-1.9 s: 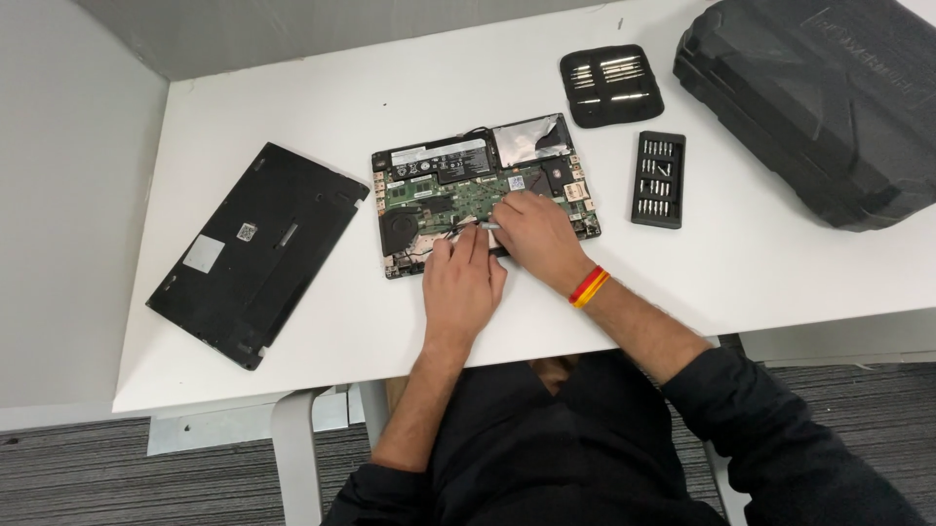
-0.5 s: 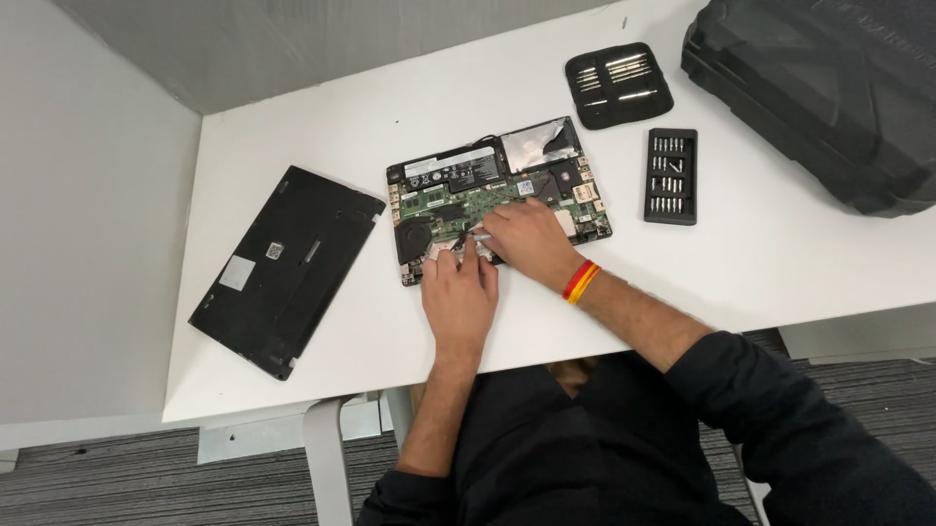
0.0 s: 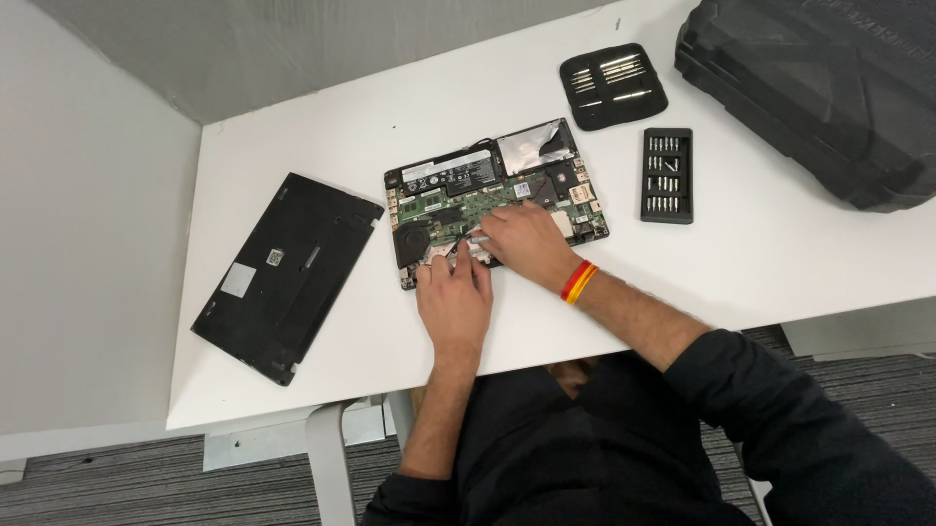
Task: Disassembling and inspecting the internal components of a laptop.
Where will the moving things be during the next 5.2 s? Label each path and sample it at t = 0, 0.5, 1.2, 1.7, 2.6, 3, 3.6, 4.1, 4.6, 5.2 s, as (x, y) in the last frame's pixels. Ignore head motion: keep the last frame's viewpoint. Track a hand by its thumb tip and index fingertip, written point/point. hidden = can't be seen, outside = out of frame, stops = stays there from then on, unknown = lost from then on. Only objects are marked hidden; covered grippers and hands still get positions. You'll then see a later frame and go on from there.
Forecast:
gray precision screwdriver: (478, 240) (477, 241) (475, 241) (577, 205) (567, 216) (561, 219) (556, 221) (545, 224) (639, 166) (626, 188)
thin blue wire: hidden hidden hidden (535, 273) (535, 273) (535, 273) (535, 273) (535, 273) (534, 263) (526, 238)
left hand: (474, 261)/(462, 243) (480, 268)/(464, 244) (483, 271)/(476, 249) (499, 277)/(488, 261) (549, 279)/(530, 249) (546, 278)/(529, 247) (543, 278)/(527, 247) (530, 270)/(527, 257) (543, 277)/(525, 258) (513, 271)/(513, 256)
right hand: (480, 242)/(494, 237) (480, 242)/(493, 237) (483, 247)/(485, 240) (551, 191)/(579, 214) (566, 221)/(555, 210) (559, 221)/(553, 219) (552, 227)/(550, 221) (528, 237)/(543, 225) (628, 166)/(622, 166) (620, 178)/(624, 190)

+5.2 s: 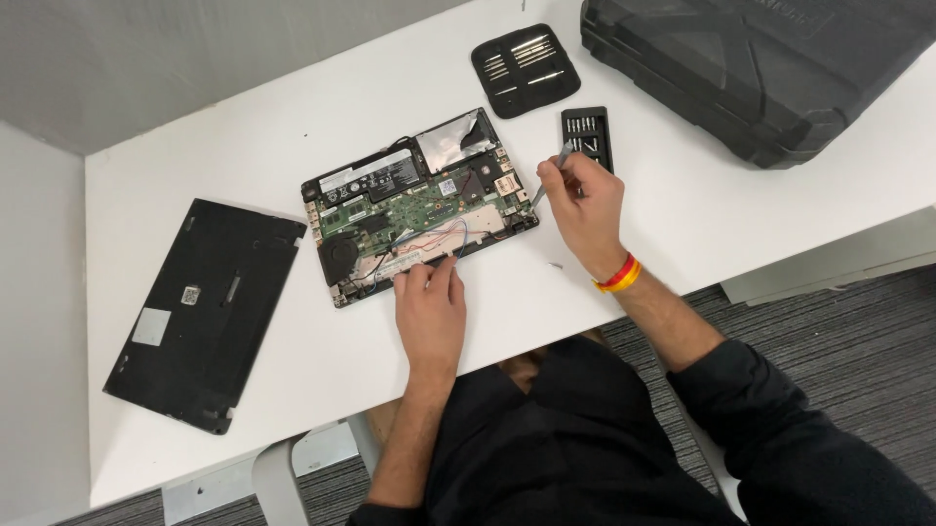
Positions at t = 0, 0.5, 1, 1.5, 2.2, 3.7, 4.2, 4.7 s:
gray precision screwdriver: (551, 174) (519, 199) (511, 232) (458, 273) (452, 256) (480, 265) (465, 251) (467, 239)
black laptop bottom cover: (206, 314) (206, 314) (206, 314) (206, 314) (206, 314) (235, 324) (234, 314) (233, 313)
thin blue wire: (462, 238) (459, 241) (458, 246) (452, 247) (449, 246) (470, 291) stops
left hand: (454, 274)/(452, 259) (439, 272)/(440, 259) (418, 279)/(427, 255) (415, 271)/(417, 252) (411, 265)/(414, 247) (230, 327)/(153, 293) (226, 379)/(164, 409) (239, 371)/(199, 363)
right hand: (543, 165)/(550, 176) (507, 203)/(518, 200) (488, 239)/(494, 225) (463, 285)/(458, 272) (464, 268)/(463, 254) (486, 271)/(474, 258) (459, 266)/(475, 250) (455, 247)/(471, 236)

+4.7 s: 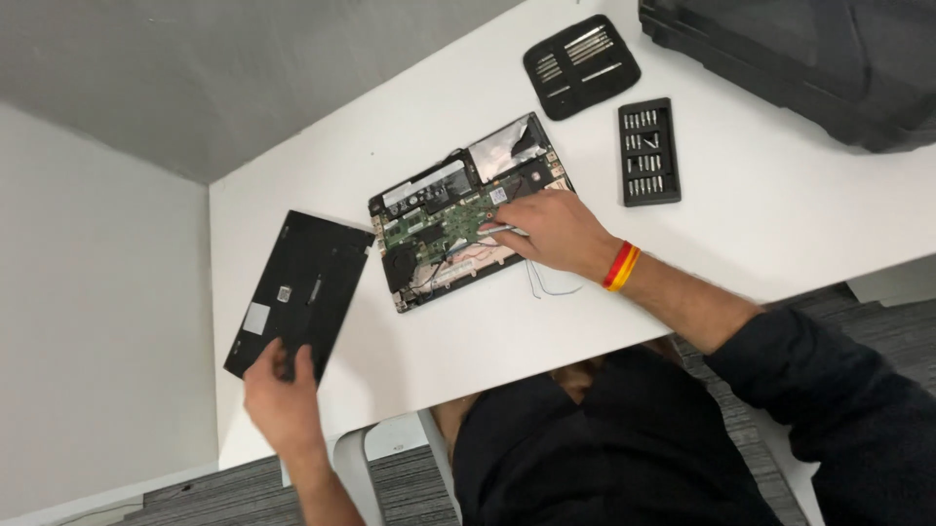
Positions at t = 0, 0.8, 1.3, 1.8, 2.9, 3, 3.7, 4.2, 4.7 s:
gray precision screwdriver: (503, 229) (579, 63) (538, 125) (522, 137) (519, 135) (501, 156) (456, 150) (464, 147) (479, 139)
thin blue wire: (535, 278) (518, 228) (503, 230) (502, 224) (517, 264) stops
left hand: (307, 349)/(276, 341) (518, 257)/(514, 254) (482, 258)/(483, 237) (483, 250)/(477, 233) (369, 252)/(366, 245) (363, 230)/(363, 223) (386, 219)/(380, 206) (383, 227)/(380, 211) (384, 234)/(383, 212)
right hand: (490, 237)/(507, 226) (570, 72)/(562, 67) (517, 127)/(505, 141) (506, 142)/(500, 151) (498, 139)/(502, 149) (479, 161)/(494, 157) (448, 191)/(459, 163) (454, 170)/(463, 157) (462, 153)/(480, 146)

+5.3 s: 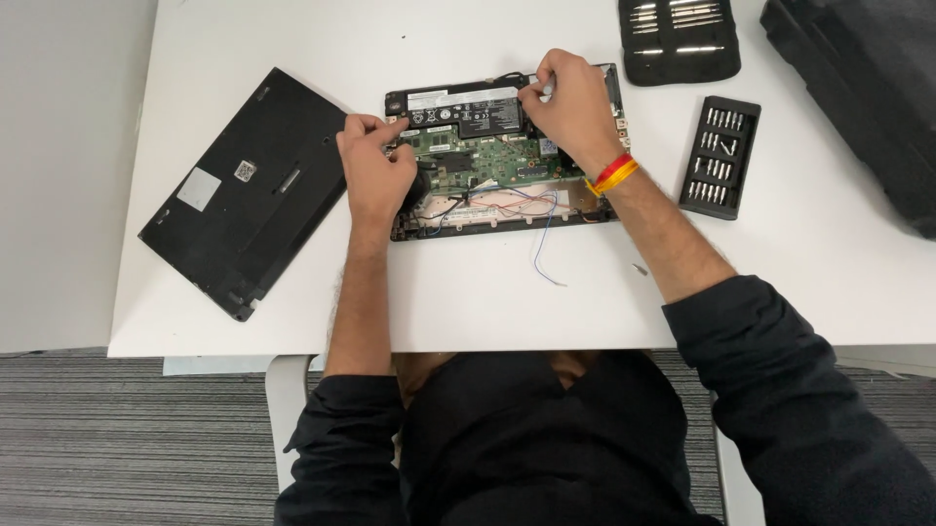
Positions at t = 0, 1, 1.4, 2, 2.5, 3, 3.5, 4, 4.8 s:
gray precision screwdriver: (546, 88) (682, 31) (655, 96) (663, 88) (669, 84) (661, 89) (673, 84) (675, 85) (663, 91)
left hand: (400, 151)/(408, 124) (445, 139)/(453, 104) (530, 134)/(540, 102) (529, 132)/(539, 103) (527, 133)/(542, 104) (545, 108)/(541, 93) (542, 99)/(547, 58) (563, 111)/(547, 52) (565, 113)/(560, 35)
right hand: (525, 91)/(549, 92) (651, 25)/(678, 31) (643, 99)/(659, 91) (644, 100)/(658, 90) (644, 92)/(662, 86) (638, 96)/(658, 88) (648, 91)/(671, 85) (642, 97)/(678, 87) (633, 111)/(667, 93)

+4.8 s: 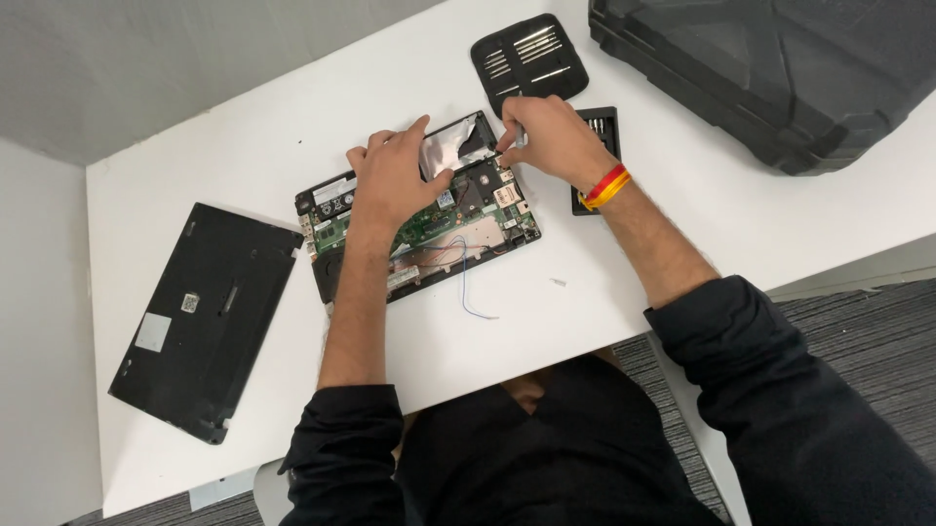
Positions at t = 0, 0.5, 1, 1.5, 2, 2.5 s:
gray precision screwdriver: (519, 137) (516, 135) (504, 107) (484, 123) (481, 117) hidden
left hand: (449, 179)/(422, 119) (493, 196)/(471, 124) (488, 187)/(471, 143) (468, 115)/(463, 101) (490, 121)/(475, 104) (491, 124)/(483, 103)
right hand: (503, 160)/(522, 138) (502, 173)/(516, 148) (500, 105)/(499, 113) (475, 133)/(488, 137) (480, 134)/(479, 135) (481, 144)/(475, 131)

